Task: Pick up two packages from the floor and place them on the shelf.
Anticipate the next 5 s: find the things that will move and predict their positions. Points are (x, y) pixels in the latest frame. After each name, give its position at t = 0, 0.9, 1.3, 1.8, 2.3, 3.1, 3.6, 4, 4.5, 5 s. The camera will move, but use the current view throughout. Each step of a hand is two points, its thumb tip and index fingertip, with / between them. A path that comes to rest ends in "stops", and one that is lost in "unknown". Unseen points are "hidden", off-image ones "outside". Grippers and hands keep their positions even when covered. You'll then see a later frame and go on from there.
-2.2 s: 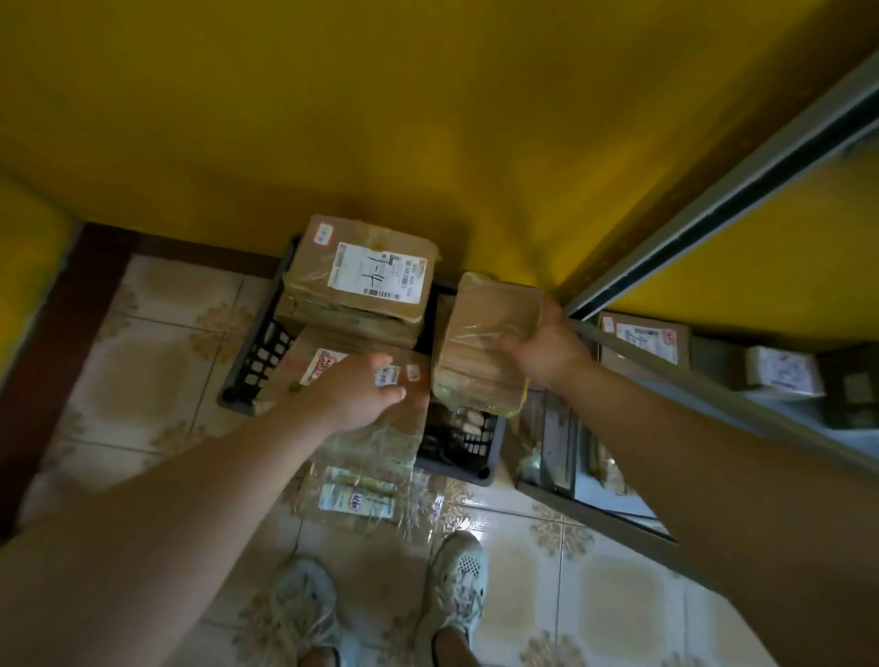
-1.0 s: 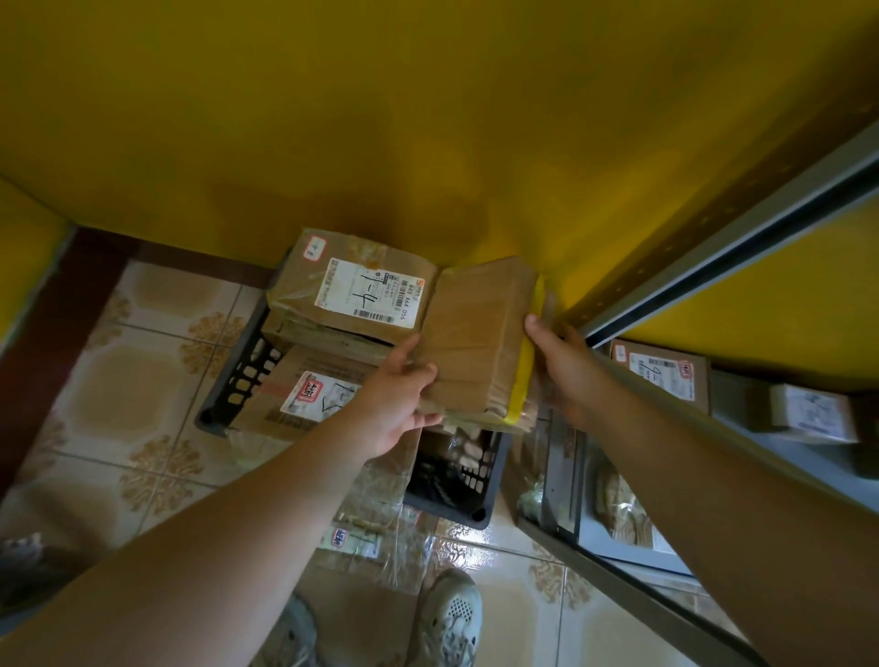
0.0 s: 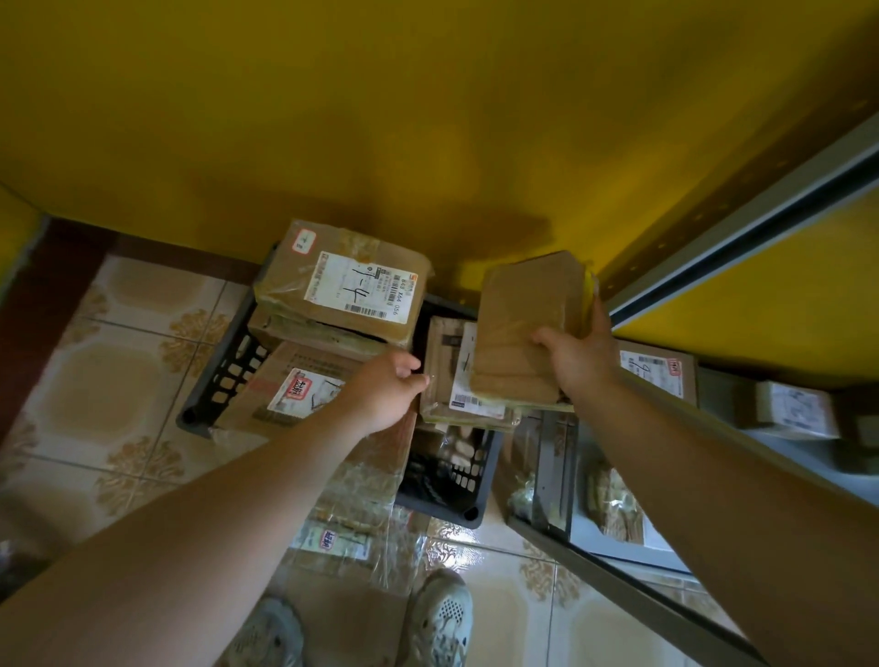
small cardboard box with yellow tape, marked 7-5: (532, 330) (557, 361) (537, 368) (552, 368) (589, 336) hidden hidden hidden hidden hidden
small cardboard box marked 1-6: (460, 374) (477, 367) (462, 367) (480, 371) (479, 363) hidden hidden hidden hidden hidden
left hand: (427, 372)/(419, 359) (472, 382)/(441, 344) (478, 395)/(455, 346) (452, 382)/(457, 371) (437, 385)/(448, 375) unknown
right hand: (528, 326)/(595, 285) (545, 359)/(611, 304) (530, 364)/(593, 308) (549, 365)/(615, 321) (592, 324)/(681, 245) unknown

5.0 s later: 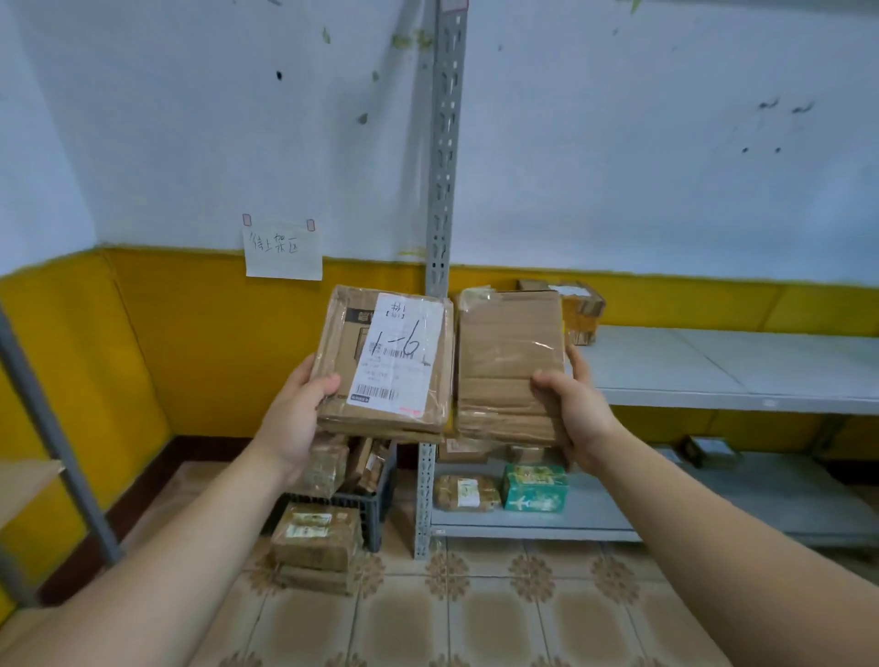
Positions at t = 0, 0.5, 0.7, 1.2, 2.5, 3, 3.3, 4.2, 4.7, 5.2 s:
small cardboard box with yellow tape, marked 7-5: (510, 366) (659, 353) (707, 360) (713, 357) (710, 347) (804, 375) outside (811, 382) (781, 375) (789, 377)
small cardboard box marked 1-6: (385, 363) (552, 357) (586, 354) (597, 363) (597, 338) (670, 357) (750, 391) (721, 360) (708, 364) (725, 364)
left hand: (332, 374)/(343, 351) (516, 364)/(517, 337) (547, 361)/(542, 335) (548, 367)/(559, 349) (553, 343)/(562, 318) (627, 369)/(630, 338) (712, 397)/(705, 372) (696, 354)/(695, 349) (689, 364)/(689, 356) (708, 366)/(703, 355)
right hand: (527, 372)/(554, 343) (674, 350)/(671, 328) (713, 365)/(704, 342) (774, 344)/(693, 367) (714, 371)/(730, 339) (811, 416)/(865, 353) outside (822, 389)/(854, 375) (796, 383)/(803, 363) (805, 382)/(808, 364)

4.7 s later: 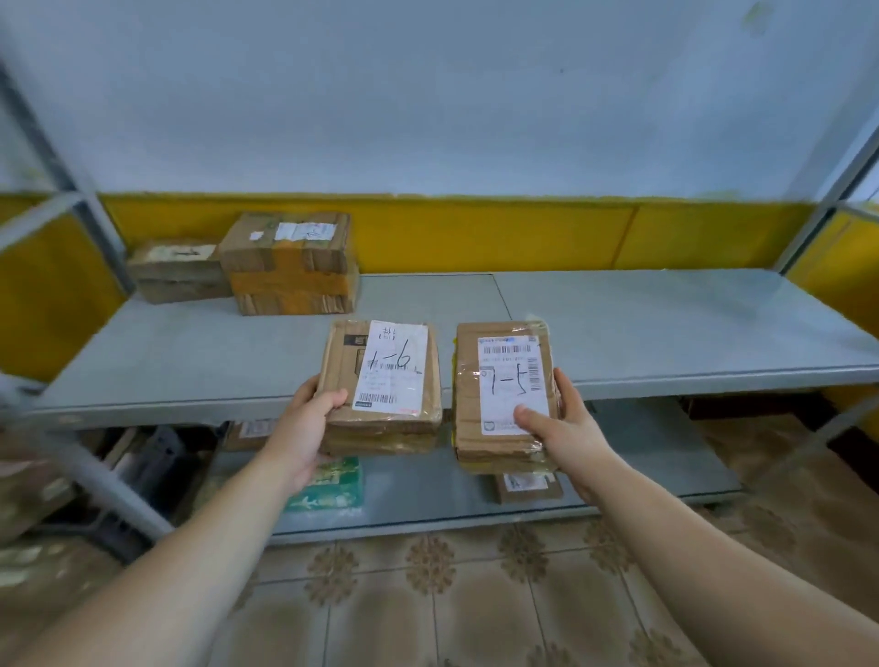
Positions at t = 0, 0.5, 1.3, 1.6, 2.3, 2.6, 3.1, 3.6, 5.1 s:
small cardboard box with yellow tape, marked 7-5: (504, 395) (521, 393) (642, 322) (603, 311) (577, 276) (579, 266) (558, 258) (543, 251) (544, 264)
small cardboard box marked 1-6: (380, 385) (410, 383) (552, 319) (524, 306) (507, 305) (487, 300) (485, 293) (485, 293) (539, 334)
left hand: (342, 390)/(347, 375) (371, 392)/(373, 371) (532, 320)/(522, 304) (503, 307)/(498, 289) (528, 297)/(490, 277) (505, 288)/(463, 276) (505, 283)/(462, 271) (508, 283)/(464, 272) (534, 357)/(500, 329)
right hand: (512, 415)/(548, 367) (531, 409)/(560, 365) (651, 330)/(662, 305) (612, 315)/(624, 296) (563, 278)/(565, 267) (575, 272)/(548, 273) (544, 276)/(530, 261) (512, 270)/(515, 247) (558, 334)/(543, 314)

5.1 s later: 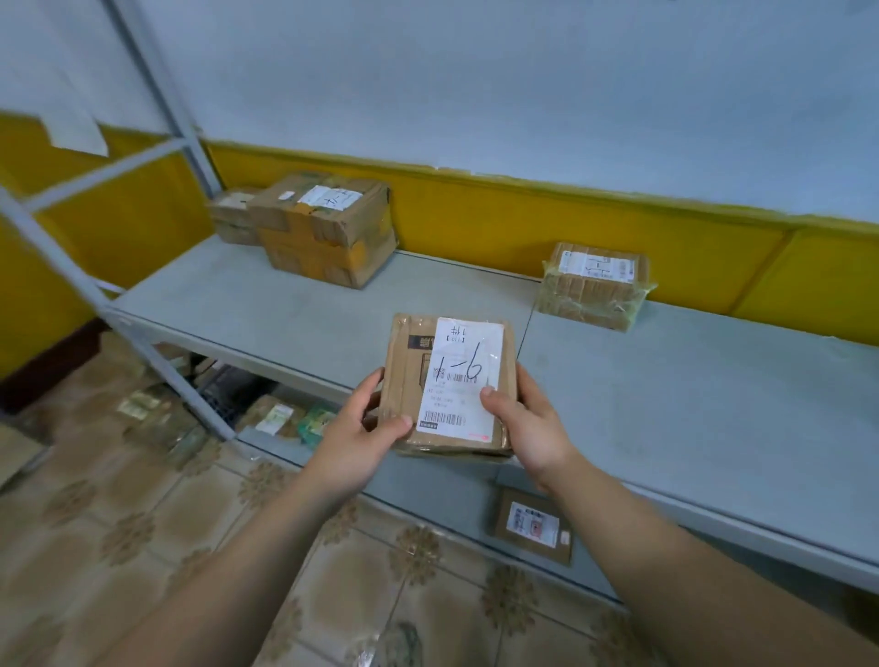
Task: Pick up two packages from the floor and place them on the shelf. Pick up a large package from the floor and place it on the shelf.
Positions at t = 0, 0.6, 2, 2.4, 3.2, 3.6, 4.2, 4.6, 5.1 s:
small cardboard box marked 1-6: (449, 384) (191, 490) (377, 452) (384, 453) (416, 471) stops
left hand: (409, 413)/(393, 361) (147, 541)/(136, 461) (341, 441)/(341, 418) (344, 444)/(346, 421) (349, 456)/(363, 420) (353, 461)/(362, 425) (346, 463)/(355, 432) (262, 459)/(282, 427) (11, 440)/(58, 382)
right hand: (475, 393)/(492, 358) (225, 487)/(280, 432) (390, 459)/(405, 449) (394, 449)/(412, 444) (404, 485)/(416, 462) (392, 482)/(414, 460) (389, 474)/(414, 454) (313, 460)/(345, 440) (84, 397)/(148, 360)

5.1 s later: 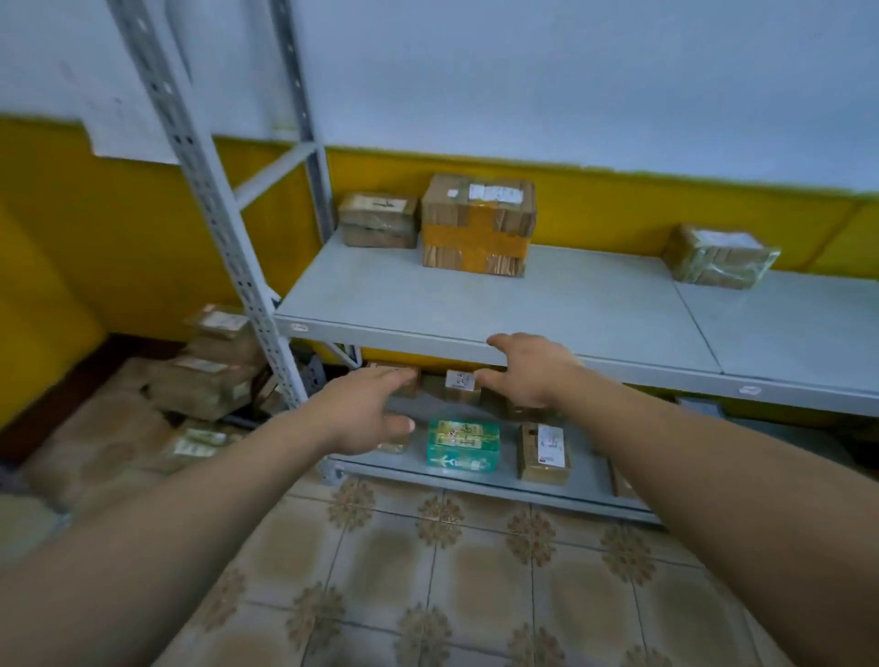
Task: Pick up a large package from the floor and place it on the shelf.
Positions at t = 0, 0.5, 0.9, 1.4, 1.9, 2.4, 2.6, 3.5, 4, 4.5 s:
large cardboard box with red-stamped label, marked 7-5: (200, 385) (200, 385) (200, 385) (200, 385) (200, 385) (200, 385) (202, 385) (203, 380) (135, 266) (7, 175)
left hand: (416, 418)/(417, 362) (139, 458)/(143, 368) outside outside outside/(2, 330) (78, 339)/(84, 330) (127, 354)/(127, 348) (137, 350)/(130, 344) (22, 247)/(19, 233) outside
right hand: (471, 368)/(488, 333) (223, 329)/(258, 266) outside outside/(32, 283) (107, 302)/(139, 301) (157, 316)/(179, 317) (190, 339)/(206, 342) (182, 340)/(218, 330) (96, 228)/(137, 205) outside

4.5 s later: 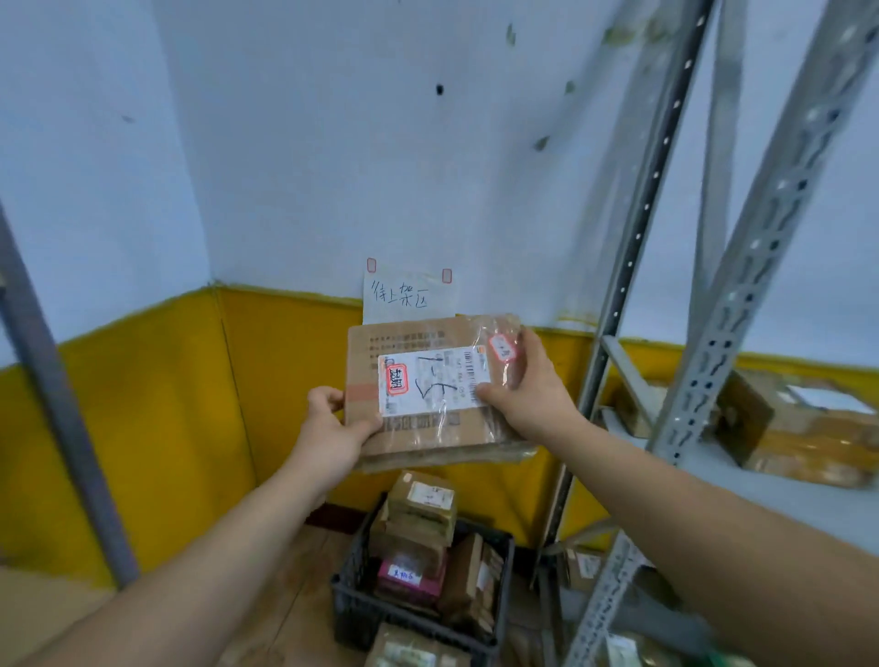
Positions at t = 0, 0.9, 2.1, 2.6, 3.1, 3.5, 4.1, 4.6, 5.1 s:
large cardboard box with red-stamped label, marked 7-5: (437, 391) (680, 636) hidden outside outside outside outside outside outside
left hand: (377, 414)/(346, 394) outside unknown
right hand: (472, 389)/(517, 327) outside unknown

